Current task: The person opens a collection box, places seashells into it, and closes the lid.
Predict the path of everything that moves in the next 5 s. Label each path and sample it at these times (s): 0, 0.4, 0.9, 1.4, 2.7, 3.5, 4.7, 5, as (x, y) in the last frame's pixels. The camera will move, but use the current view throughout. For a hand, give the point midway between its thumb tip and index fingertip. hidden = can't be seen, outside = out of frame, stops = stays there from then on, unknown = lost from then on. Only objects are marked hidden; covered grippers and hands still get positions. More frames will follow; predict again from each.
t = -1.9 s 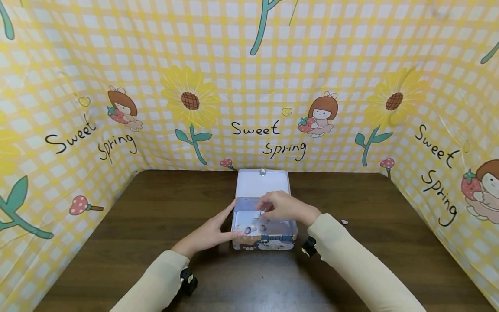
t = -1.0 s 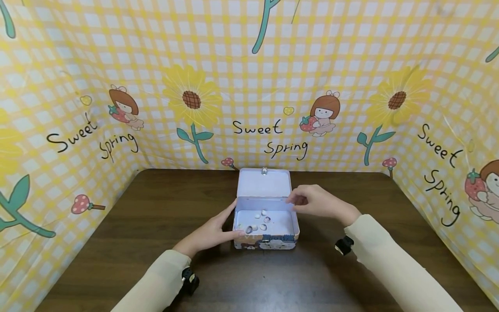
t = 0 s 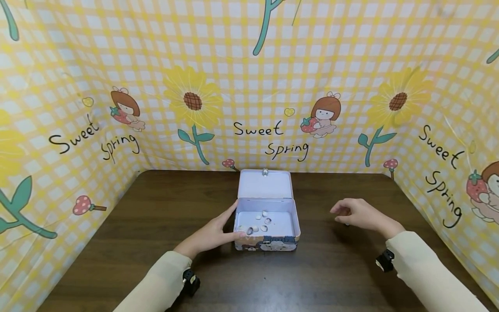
small white seashell: (347, 223) (347, 223) (347, 222) (345, 221) (323, 207) (287, 206) (259, 216) (258, 217)
right hand: (324, 215) (332, 221) (334, 222) (333, 222) (311, 207) (276, 207) (250, 217) (249, 216)

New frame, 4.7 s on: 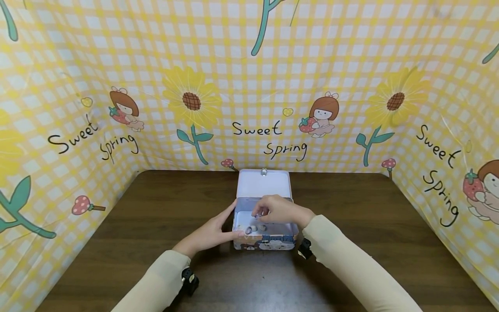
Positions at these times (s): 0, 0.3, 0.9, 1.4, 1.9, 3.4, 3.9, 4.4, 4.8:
left hand: (232, 213) (232, 213) (232, 213) (232, 213) (228, 204) (230, 186) (229, 183) stops
right hand: (249, 216) (248, 215) (252, 211) (267, 205) (281, 199) (281, 188) stops

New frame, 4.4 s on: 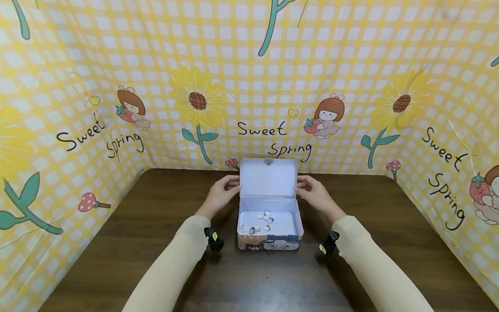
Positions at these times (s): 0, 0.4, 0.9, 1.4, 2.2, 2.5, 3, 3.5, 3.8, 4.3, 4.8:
hinged lid of cartoon tin box: (268, 178) (269, 179) (269, 180) (269, 181) (270, 182) (271, 184) (270, 185) (271, 191) (271, 196) (271, 204) (271, 210)
left hand: (233, 182) (233, 182) (233, 171) (233, 172) (233, 175) (232, 177) (232, 183) (233, 191) (233, 198) (234, 211) (236, 221)
right hand: (286, 183) (287, 185) (286, 187) (288, 190) (281, 193) (271, 188) (263, 192) (263, 202) (263, 212) (265, 227) (265, 239)

